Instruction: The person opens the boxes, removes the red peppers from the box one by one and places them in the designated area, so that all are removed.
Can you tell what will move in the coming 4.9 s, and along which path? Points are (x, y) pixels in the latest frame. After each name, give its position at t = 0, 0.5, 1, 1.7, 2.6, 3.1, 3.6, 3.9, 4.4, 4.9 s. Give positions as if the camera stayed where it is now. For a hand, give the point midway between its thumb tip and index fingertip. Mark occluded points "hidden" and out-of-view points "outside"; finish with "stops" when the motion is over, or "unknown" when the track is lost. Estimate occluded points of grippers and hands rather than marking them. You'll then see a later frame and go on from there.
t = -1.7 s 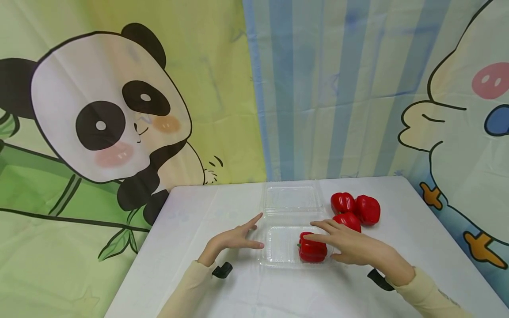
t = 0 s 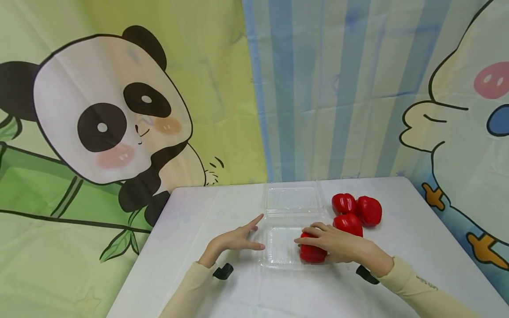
red bell pepper: (313, 248) (313, 249) (313, 248) (313, 247) (313, 244) (315, 242) (318, 240) (320, 239) (323, 236) (327, 234)
right hand: (310, 254) (311, 255) (311, 254) (311, 253) (311, 251) (314, 248) (317, 246) (320, 246) (322, 243) (327, 242)

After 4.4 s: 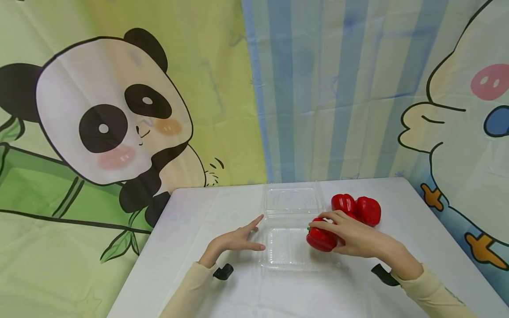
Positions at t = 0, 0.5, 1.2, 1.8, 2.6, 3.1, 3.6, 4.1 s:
red bell pepper: (322, 236) (326, 234) (336, 233) (345, 233) (359, 235) (371, 236) (378, 236) (380, 238)
right hand: (322, 243) (326, 242) (336, 241) (345, 241) (359, 241) (371, 243) (376, 242) (377, 244)

